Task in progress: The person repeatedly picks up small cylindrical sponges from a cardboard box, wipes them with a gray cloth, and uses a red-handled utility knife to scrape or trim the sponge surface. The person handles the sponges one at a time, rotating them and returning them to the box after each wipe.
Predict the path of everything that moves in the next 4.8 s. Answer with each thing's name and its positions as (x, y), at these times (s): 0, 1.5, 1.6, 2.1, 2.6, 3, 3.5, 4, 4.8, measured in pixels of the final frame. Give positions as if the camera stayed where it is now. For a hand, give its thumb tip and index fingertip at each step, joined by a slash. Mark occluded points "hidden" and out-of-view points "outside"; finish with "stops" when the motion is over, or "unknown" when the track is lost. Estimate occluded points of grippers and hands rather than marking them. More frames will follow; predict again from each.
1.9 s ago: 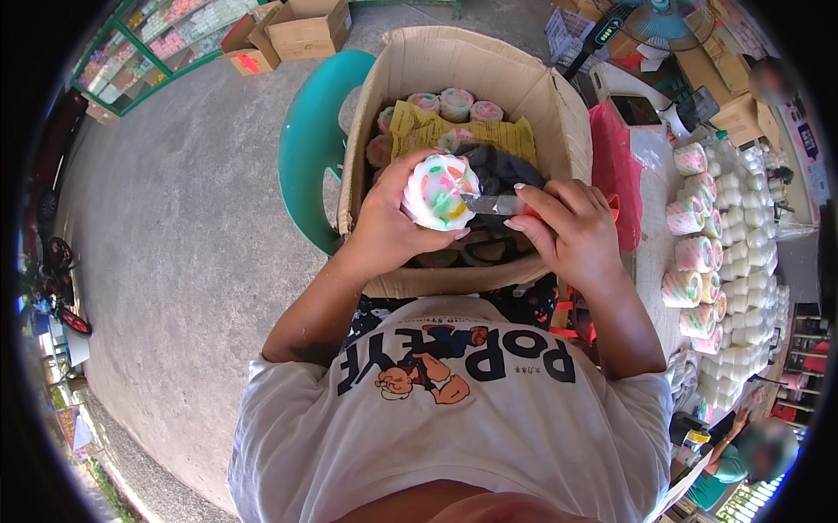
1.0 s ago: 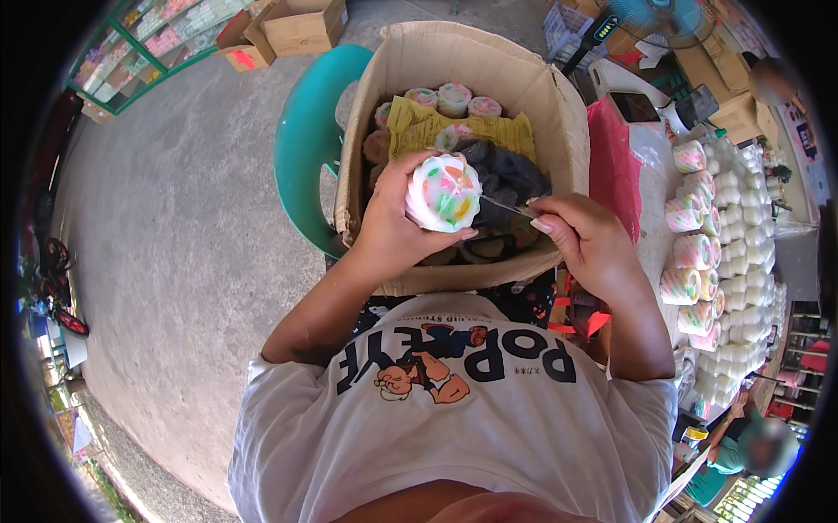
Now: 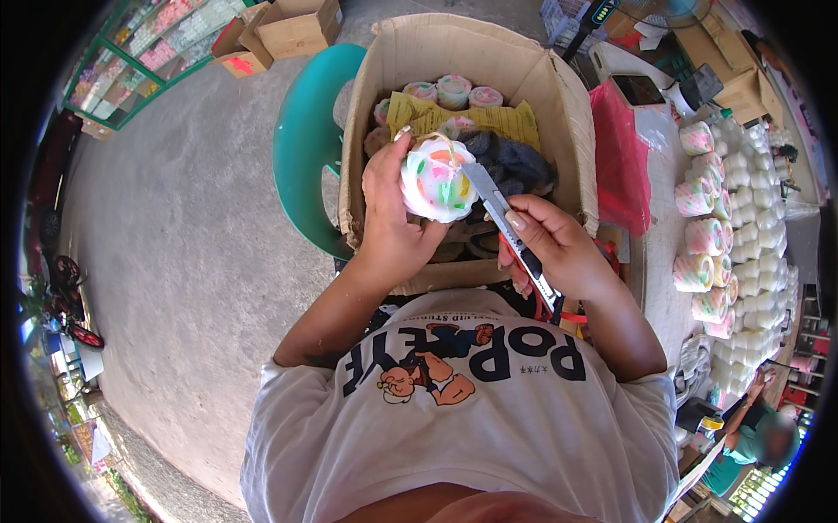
white ribbed candle with colorful speckles: (439, 179) (439, 179) (440, 183) (441, 187) (446, 188) (421, 183) (443, 190) (445, 188) hidden
red-handled utility knife: (516, 238) (523, 214) (534, 203) (531, 196) (521, 203) (521, 205) (509, 232) (498, 230) (503, 220)
left hand: (449, 209)/(407, 140) (458, 216)/(412, 149) (459, 218)/(411, 151) (466, 219)/(418, 154) (463, 222)/(423, 154) (445, 191)/(427, 151) (468, 224)/(423, 160) (456, 212)/(419, 163) unknown
right hand: (512, 216)/(494, 213) (529, 225)/(516, 197) (534, 225)/(525, 193) (534, 212)/(525, 186) (523, 214)/(514, 186) (529, 216)/(516, 192) (512, 244)/(504, 214) (500, 244)/(488, 214) (503, 237)/(493, 207)

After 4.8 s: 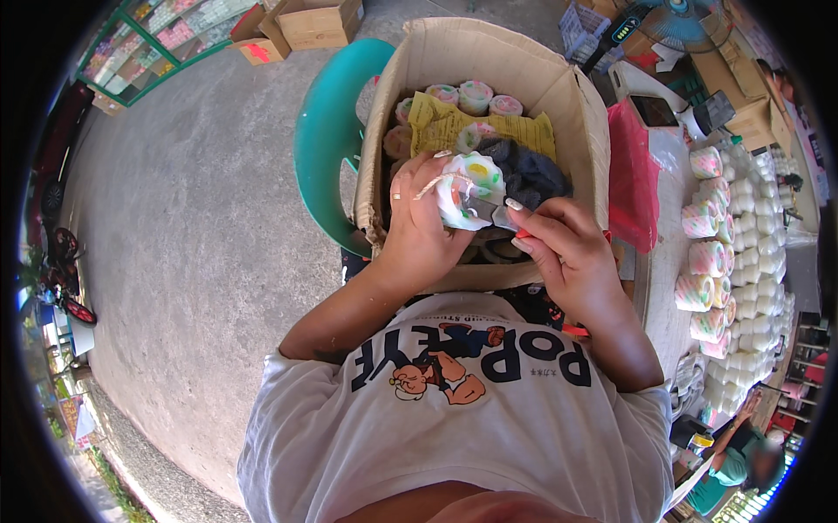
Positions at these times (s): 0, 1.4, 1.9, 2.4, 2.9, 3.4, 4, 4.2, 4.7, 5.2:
white ribbed candle with colorful speckles: hidden (468, 192) (457, 184) (463, 188) (465, 189) (463, 188) (463, 188) (461, 188) (455, 193) (453, 181)
red-handled utility knife: (524, 226) (518, 234) (529, 221) (535, 215) (535, 223) (533, 224) (533, 213) (515, 227) (538, 212) (536, 234)
right hand: (522, 244)/(516, 213) (520, 247)/(506, 220) (533, 238)/(520, 208) (537, 231)/(523, 202) (532, 243)/(519, 214) (539, 235)/(531, 205) (528, 232)/(519, 205) (519, 233)/(510, 209) (543, 223)/(536, 198) (531, 246)/(523, 214)

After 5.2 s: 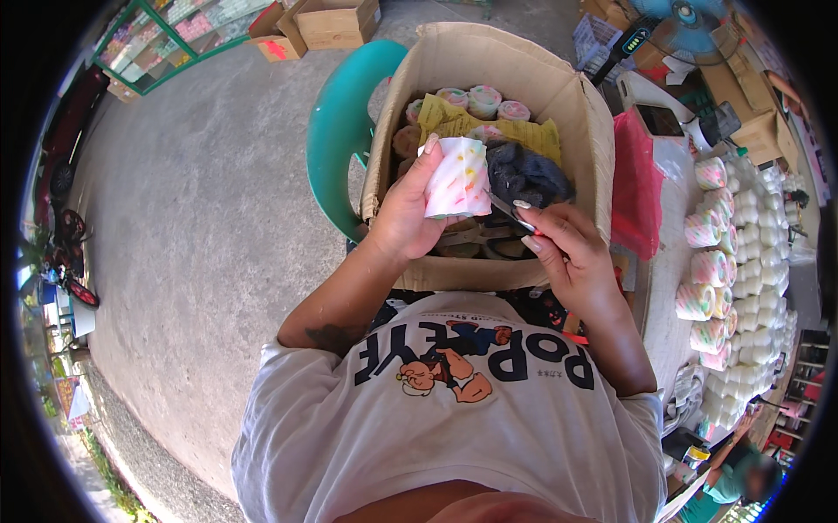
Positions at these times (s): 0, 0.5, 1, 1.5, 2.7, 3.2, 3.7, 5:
white ribbed candle with colorful speckles: (457, 177) (460, 175) (464, 182) (470, 195) (469, 200) (438, 173) (454, 176) (466, 200)
red-handled utility knife: (536, 230) (524, 229) (532, 226) (537, 204) (578, 160) (544, 207) (532, 229) (540, 197)
left hand: (427, 138)/(472, 149) (439, 141)/(472, 151) (434, 143)/(479, 158) (444, 149)/(492, 166) (432, 154)/(483, 167) (391, 146)/(452, 140) (412, 150)/(468, 149) (443, 157)/(491, 171)
right hand: (530, 242)/(524, 210) (514, 248)/(517, 218) (527, 243)/(528, 217) (531, 226)/(530, 196) (575, 173)/(575, 148) (540, 222)/(538, 193) (526, 251)/(523, 218) (545, 215)/(532, 190)

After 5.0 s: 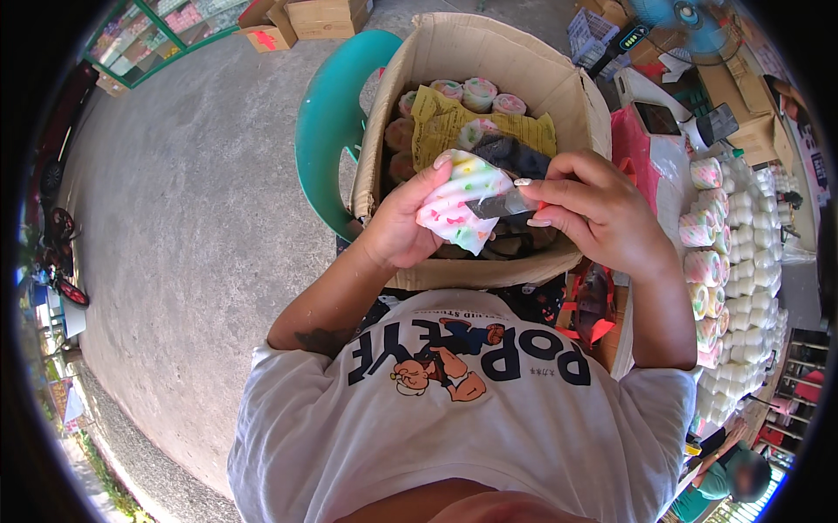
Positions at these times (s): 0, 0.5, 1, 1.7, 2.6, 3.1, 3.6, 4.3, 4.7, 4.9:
white ribbed candle with colorful speckles: (462, 199) (464, 202) (464, 206) (464, 200) (460, 191) (454, 176) (448, 176) (454, 189) (460, 195) (460, 198)
red-handled utility knife: (540, 197) (544, 201) (548, 200) (533, 226) (576, 185) (552, 210) (510, 229) (537, 190) (533, 204) (534, 210)
left hand: (439, 154)/(488, 168) (442, 155)/(492, 172) (444, 159)/(490, 174) (438, 153)/(487, 166) (409, 148)/(469, 156) (401, 144)/(469, 151) (410, 148)/(462, 148) (424, 155)/(473, 158) (429, 153)/(480, 163) (431, 155)/(482, 166)
right hand: (544, 215)/(532, 190) (547, 219)/(541, 193) (549, 219)/(545, 192) (531, 249)/(530, 222) (582, 189)/(577, 167) (555, 227)/(542, 198) (514, 247)/(499, 220) (545, 208)/(527, 188) (543, 222)/(525, 198) (549, 221)/(525, 202)

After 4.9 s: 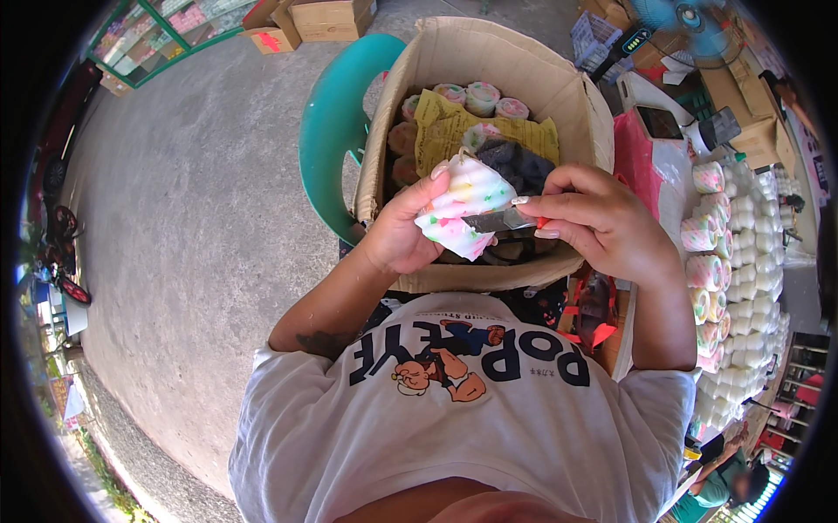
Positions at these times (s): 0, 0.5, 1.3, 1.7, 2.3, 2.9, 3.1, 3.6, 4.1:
white ribbed candle with colorful speckles: (463, 203) (465, 203) (465, 205) (455, 177) (451, 190) (440, 177) stops
red-handled utility knife: (537, 216) (544, 201) (560, 186) (581, 177) (545, 215) (532, 213) (529, 218) (529, 221) (539, 212)
left hand: (435, 160)/(486, 171) (436, 161)/(486, 172) (435, 161)/(487, 176) (405, 152)/(465, 150) (419, 156)/(465, 156) (445, 177)/(421, 129) (447, 178)/(423, 129) (452, 183)/(420, 130) (443, 181)/(418, 131)
right hand: (551, 227)/(527, 207) (550, 219)/(533, 197) (564, 202)/(553, 179) (584, 193)/(578, 163) (551, 227)/(537, 201) (545, 225)/(521, 197) (546, 230)/(521, 204) (548, 228)/(524, 202) (555, 226)/(530, 200)

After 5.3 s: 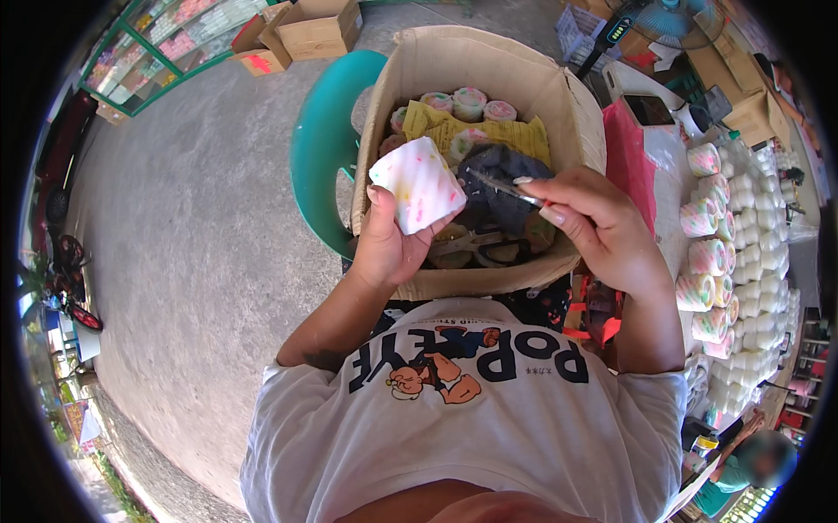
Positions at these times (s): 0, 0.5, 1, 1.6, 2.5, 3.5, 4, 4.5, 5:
white ribbed candle with colorful speckles: (418, 184) (429, 189) (431, 186) (442, 196) (451, 207) (451, 212) (421, 194) (437, 162) (447, 118)
red-handled utility knife: (538, 203) (508, 236) (508, 211) (514, 214) (534, 199) (553, 190) (528, 188) (488, 252) (488, 252)
dark gray cloth: (503, 183) (503, 183) (503, 183) (503, 183) (503, 183) (503, 183) (503, 183) (497, 188) (493, 110)
left hand: (379, 178)/(419, 154) (399, 174)/(447, 161) (401, 172)/(447, 160) (407, 171)/(454, 166) (420, 181)/(465, 180) (421, 176)/(465, 177) (359, 163)/(433, 152) (401, 125)/(445, 127) (452, 103)/(475, 114)
right hand: (548, 219)/(528, 190) (506, 255)/(490, 230) (508, 231)/(494, 206) (520, 231)/(498, 214) (545, 209)/(523, 194) (555, 207)/(539, 183) (529, 198)/(522, 181) (506, 176)/(507, 157) (454, 132)/(481, 132)

